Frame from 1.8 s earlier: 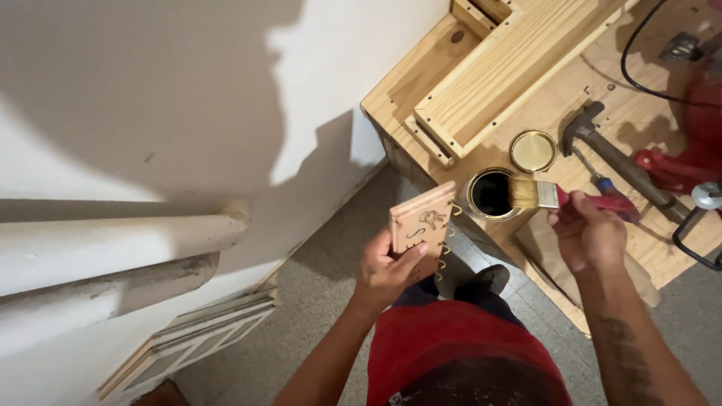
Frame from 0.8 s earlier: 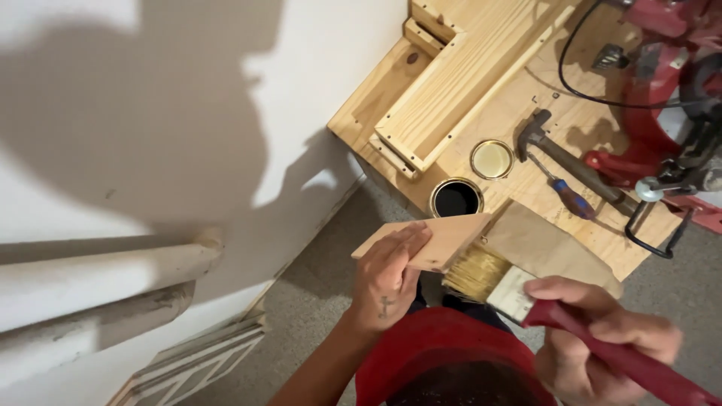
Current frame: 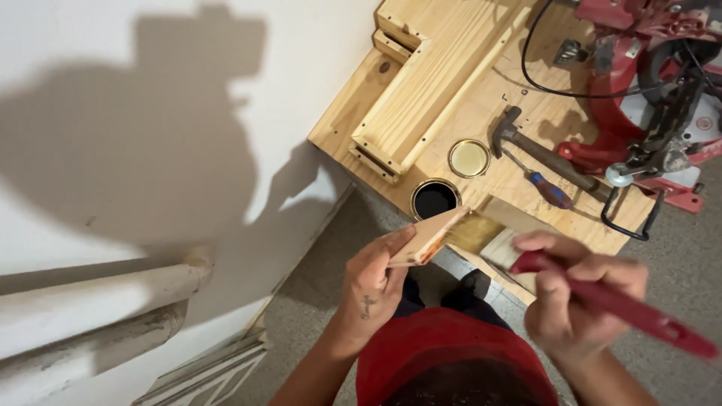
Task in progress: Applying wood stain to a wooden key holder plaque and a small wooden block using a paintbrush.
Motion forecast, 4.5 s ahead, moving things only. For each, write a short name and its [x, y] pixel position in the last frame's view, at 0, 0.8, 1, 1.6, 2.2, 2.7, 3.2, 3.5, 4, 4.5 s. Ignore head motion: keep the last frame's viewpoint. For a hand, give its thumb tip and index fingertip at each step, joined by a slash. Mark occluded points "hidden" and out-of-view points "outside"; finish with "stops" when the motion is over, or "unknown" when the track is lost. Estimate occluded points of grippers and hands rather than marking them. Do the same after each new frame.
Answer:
wooden key holder plaque: [424, 239] [431, 233] [433, 229] [433, 230] [413, 228] [423, 230] [430, 237] [424, 237] [436, 239] [442, 235]
red-handled paintbrush: [546, 267] [555, 256] [551, 262] [553, 291] [576, 256] [595, 262] [617, 261] [607, 271] [612, 303] [604, 322]
left hand: [409, 256]/[410, 229] [414, 253]/[417, 226] [413, 249]/[419, 223] [417, 247]/[424, 219] [397, 241]/[417, 220] [414, 246]/[423, 223] [414, 251]/[429, 225] [407, 248]/[429, 225] [419, 248]/[442, 227] [424, 247]/[448, 225]
right hand: [550, 272]/[578, 274] [556, 265]/[579, 266] [553, 257]/[577, 263] [559, 298]/[587, 296] [585, 256]/[609, 268] [607, 277]/[634, 279] [631, 268]/[661, 278] [613, 291]/[639, 291] [635, 296]/[664, 319] [624, 340]/[643, 350]

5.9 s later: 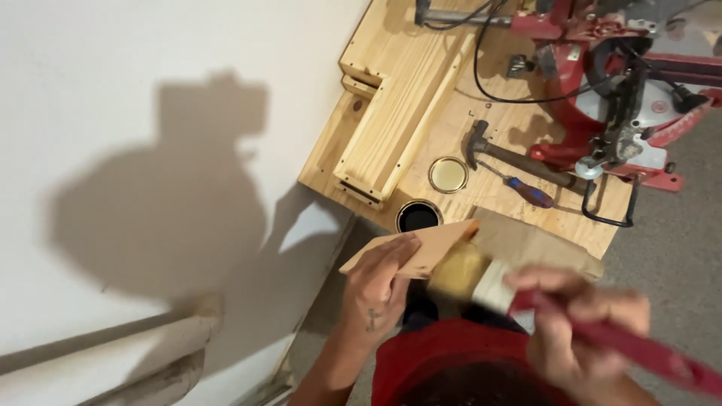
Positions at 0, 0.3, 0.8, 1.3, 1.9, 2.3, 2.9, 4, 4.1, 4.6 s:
wooden key holder plaque: [411, 250] [416, 255] [427, 252] [438, 260] [437, 255] [437, 250] [436, 257] [456, 288] stops
red-handled paintbrush: [540, 307] [544, 315] [553, 331] [599, 273] [590, 275] [604, 251] [624, 260] [633, 243] [614, 252] [613, 250]
left hand: [406, 263]/[415, 241] [400, 264]/[416, 246] [416, 268]/[428, 245] [413, 277]/[424, 248] [425, 273]/[427, 243] [431, 271]/[425, 244] [439, 279]/[435, 262] [451, 285]/[437, 230] [451, 281]/[435, 223] [449, 276]/[424, 209]
right hand: [558, 309]/[580, 313] [565, 314]/[591, 318] [576, 317]/[618, 334] [614, 269]/[638, 279] [598, 278]/[629, 285] [624, 244]/[653, 256] [648, 250]/[686, 262] [666, 235]/[700, 241] [641, 241]/[674, 248] [634, 235]/[670, 249]

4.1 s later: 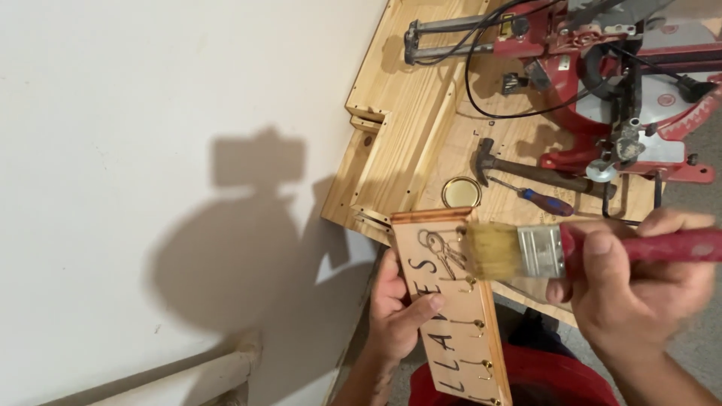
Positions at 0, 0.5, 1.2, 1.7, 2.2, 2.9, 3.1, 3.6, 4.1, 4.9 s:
wooden key holder plaque: [449, 302] [444, 300] [443, 293] [433, 264] [455, 274] [412, 230] [421, 236] [429, 275] [430, 211] [483, 231]
red-handled paintbrush: [583, 250] [583, 248] [576, 250] [567, 300] [604, 252] [578, 351] [574, 345] [596, 172] [539, 346] [648, 252]
left hand: [440, 296]/[423, 243] [437, 292]/[412, 231] [436, 284]/[414, 223] [423, 254]/[397, 206] [443, 260]/[429, 209] [402, 217]/[379, 173] [410, 221]/[397, 171] [423, 247]/[428, 201] [416, 183]/[403, 141] [478, 211]/[493, 174]
right hand: [605, 237]/[637, 239] [598, 231]/[636, 240] [602, 228]/[619, 247] [579, 291]/[614, 302] [637, 233]/[664, 251] [581, 347]/[629, 353] [586, 337]/[630, 342] [614, 159]/[652, 171] [543, 355]/[538, 356] [644, 277]/[641, 256]

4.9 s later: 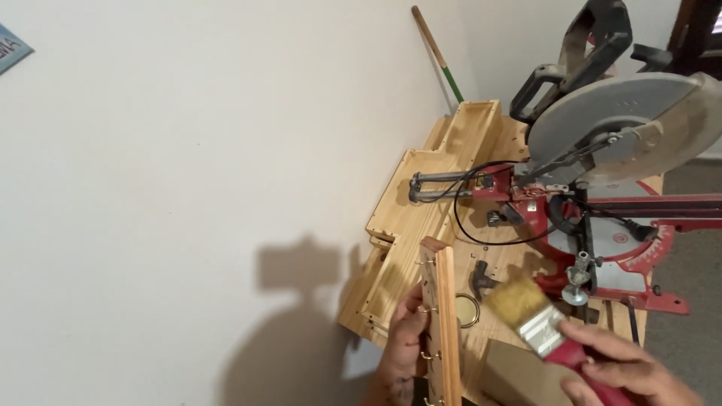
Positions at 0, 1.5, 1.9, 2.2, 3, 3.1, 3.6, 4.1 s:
wooden key holder plaque: [438, 329] [408, 293] [394, 283] [392, 296] [400, 297] [397, 295] [394, 297] [397, 301]
red-handled paintbrush: [570, 358] hidden outside [415, 404] outside outside outside outside
left hand: [431, 312]/[446, 286] [395, 257]/[409, 241] [368, 265]/[385, 264] [369, 276]/[384, 282] [370, 279]/[385, 274] [369, 278]/[380, 276] [366, 277]/[383, 278] [372, 281]/[385, 282]

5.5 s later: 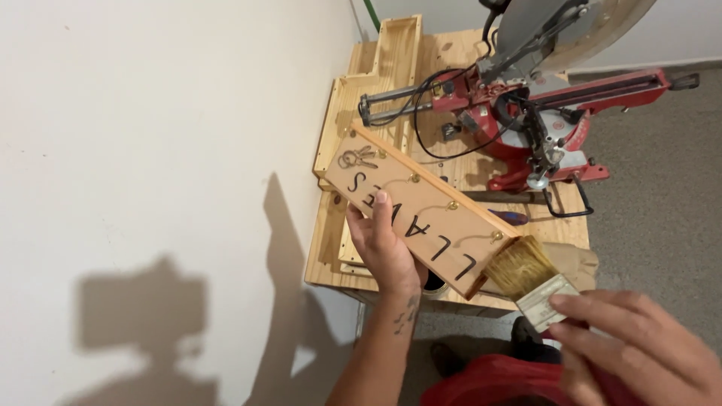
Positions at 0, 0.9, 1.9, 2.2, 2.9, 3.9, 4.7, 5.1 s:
wooden key holder plaque: [417, 211] [409, 204] [413, 207] [415, 204] [467, 238] [556, 236] [632, 215] [639, 204]
red-handled paintbrush: [571, 327] hidden [589, 313] [593, 317] [649, 378] outside outside outside
left hand: [379, 198]/[364, 182] [390, 212]/[356, 175] [397, 213]/[366, 177] [397, 210]/[368, 177] [451, 205]/[452, 209] [546, 209]/[542, 215] [607, 196]/[599, 199] [606, 186]/[600, 192]

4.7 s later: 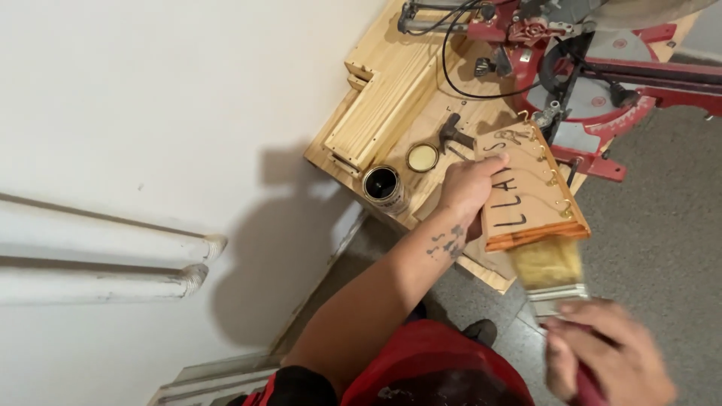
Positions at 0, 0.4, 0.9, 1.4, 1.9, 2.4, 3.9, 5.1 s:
wooden key holder plaque: [523, 186] [536, 179] [519, 166] [502, 166] [503, 157] [494, 156] [510, 135] [516, 129]
red-handled paintbrush: [566, 332] [557, 332] [560, 325] [570, 339] [565, 303] [501, 311] [645, 289] [609, 295]
left hand: [506, 156]/[509, 162] [512, 148]/[511, 154] [495, 135]/[488, 136] [482, 132]/[451, 130] [476, 125]/[468, 125] [469, 129]/[456, 128] [502, 107]/[447, 95] [514, 107]/[492, 83]
right hand: [552, 333]/[545, 328] [562, 337]/[550, 330] [557, 322]/[547, 317] [566, 324]/[556, 324] [535, 310]/[544, 325] [483, 316]/[493, 329] [663, 276]/[633, 288] [618, 271]/[595, 281]

